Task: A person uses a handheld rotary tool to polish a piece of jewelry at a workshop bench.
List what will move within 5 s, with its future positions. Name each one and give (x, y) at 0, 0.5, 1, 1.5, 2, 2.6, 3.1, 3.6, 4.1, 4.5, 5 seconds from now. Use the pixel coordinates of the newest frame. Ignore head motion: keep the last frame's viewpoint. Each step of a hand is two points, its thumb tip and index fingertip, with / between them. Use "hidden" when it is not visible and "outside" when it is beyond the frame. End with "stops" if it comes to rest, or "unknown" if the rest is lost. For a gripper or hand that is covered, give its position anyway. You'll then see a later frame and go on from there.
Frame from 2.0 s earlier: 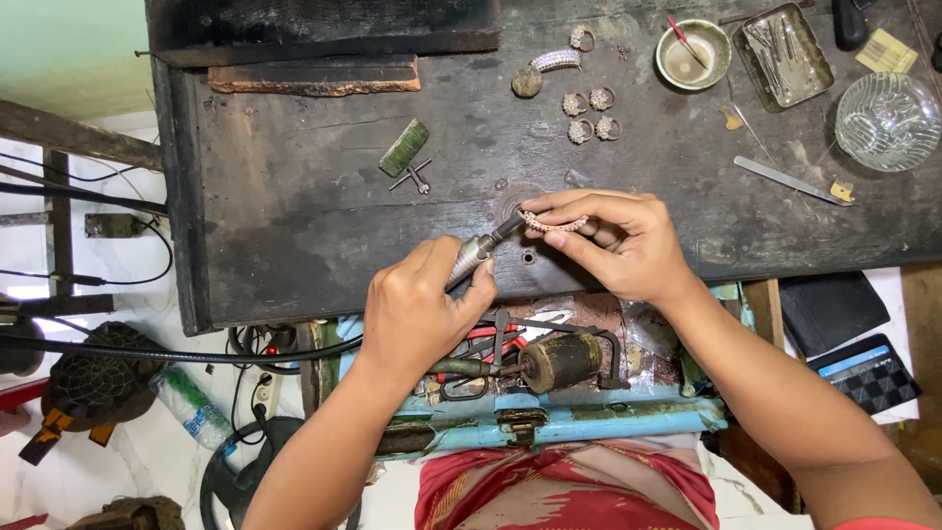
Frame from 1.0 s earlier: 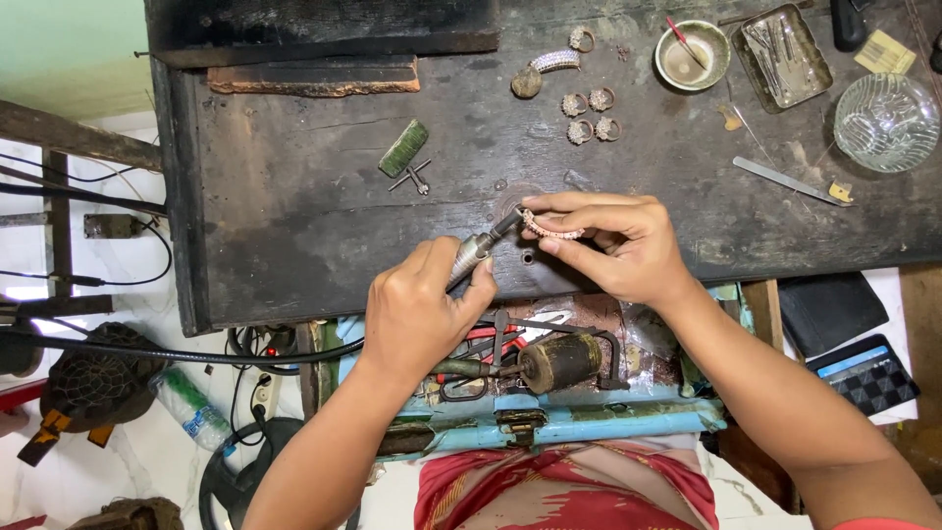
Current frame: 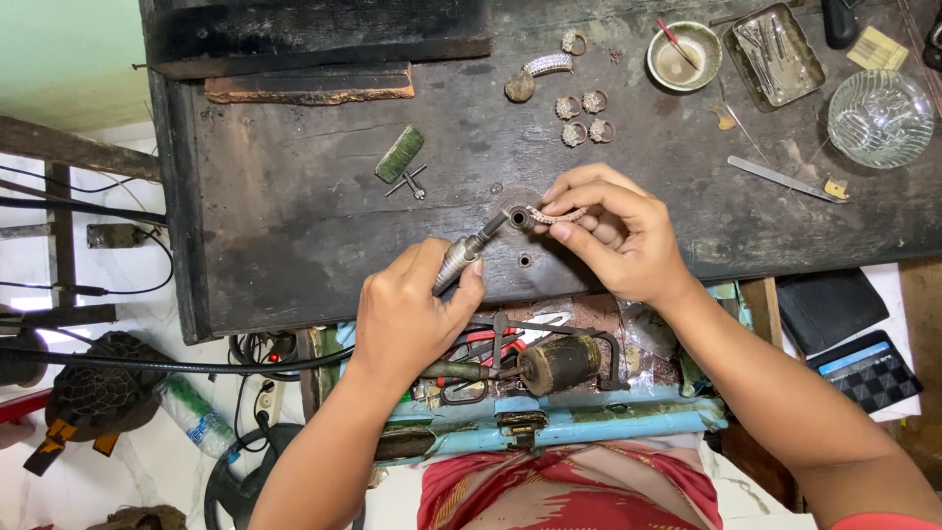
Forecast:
handheld rotary tool: (464, 253) (465, 256) (466, 256) (474, 262) (477, 264) (478, 265) (478, 266) (477, 263) (479, 265) (476, 263) (472, 262)
curved studded jewelry piece: (555, 218) (557, 211) (567, 197) (566, 198) (555, 208) stops
left hand: (472, 267)/(452, 270) (476, 270)/(454, 268) (477, 269)/(456, 267) (484, 277)/(459, 272) stops
right hand: (555, 223)/(551, 212) (546, 223)/(553, 210) (559, 207)/(573, 178) (567, 203)/(570, 155) (557, 215)/(551, 169) stops

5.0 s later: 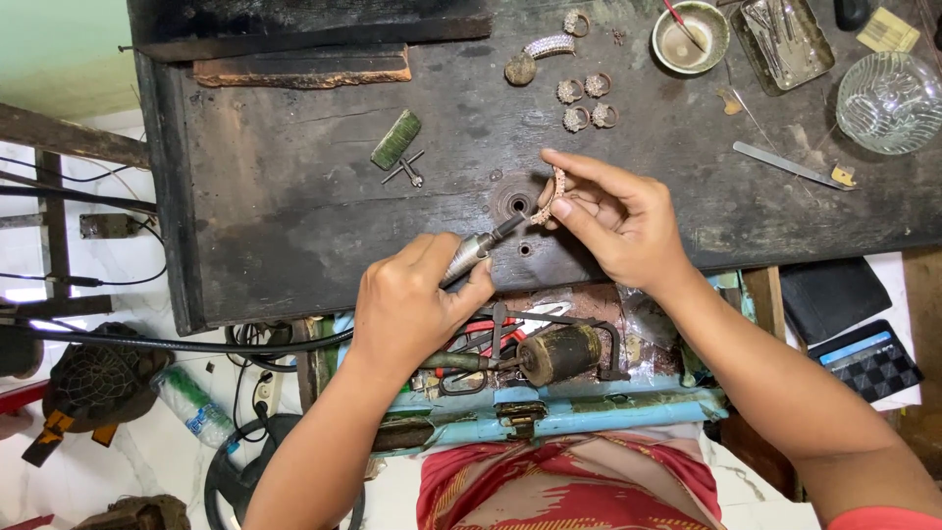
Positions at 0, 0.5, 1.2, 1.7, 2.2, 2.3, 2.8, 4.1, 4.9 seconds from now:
handheld rotary tool: (471, 252) (470, 248) (467, 247) (488, 275) (505, 281) (503, 279) (496, 274) (499, 269) (525, 263)
curved studded jewelry piece: (555, 199) (554, 193) (562, 190) (540, 220) (534, 231) (532, 230) (531, 232) (545, 221) (595, 209)
left hand: (485, 264)/(459, 262) (480, 264)/(456, 260) (480, 261)/(454, 258) (491, 273)/(493, 251) (497, 272)/(501, 261) (500, 272)/(501, 262) (493, 268)/(493, 258) (493, 262)/(504, 252) (533, 255)/(545, 246)
right hand: (556, 205)/(551, 156) (565, 198)/(562, 147) (553, 208)/(562, 149) (536, 231)/(536, 182) (519, 249)/(522, 205) (521, 247)/(522, 204) (524, 244)/(520, 205) (534, 241)/(540, 188) (584, 232)/(597, 177)

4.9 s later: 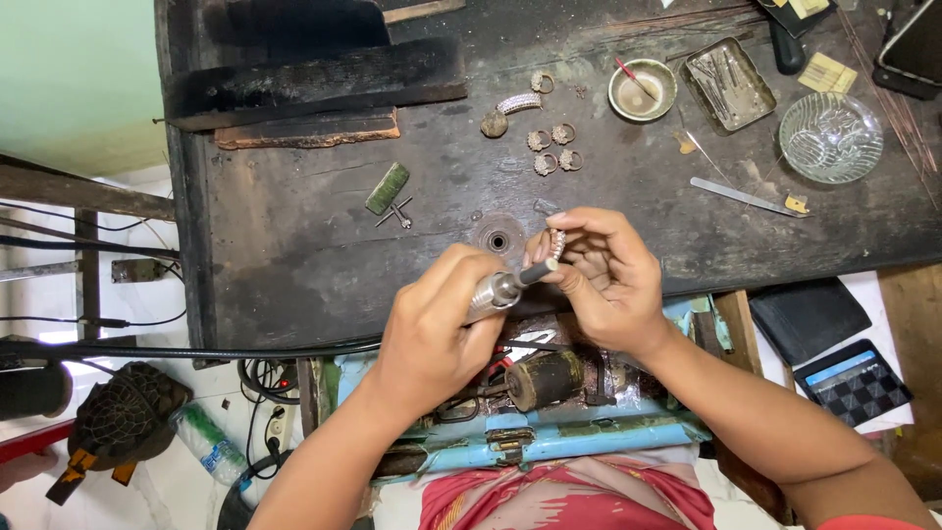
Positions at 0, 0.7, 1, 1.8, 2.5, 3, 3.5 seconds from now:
handheld rotary tool: (495, 293) (498, 295) (502, 296) (495, 301) (476, 280) stops
curved studded jewelry piece: (558, 244) (544, 244) (529, 249) (520, 275) (508, 295) (509, 299) (514, 302)
left hand: (502, 286)/(511, 278) (511, 289)/(518, 284) (509, 293)/(517, 284) (503, 295)/(514, 285) (487, 283)/(491, 286) (483, 286)/(485, 293) (487, 290)/(480, 302)
right hand: (549, 265)/(557, 216) (547, 265)/(541, 213) (526, 288)/(524, 215) (523, 286)/(500, 255) (522, 289)/(522, 259) (532, 284)/(524, 271) (533, 282)/(526, 275)

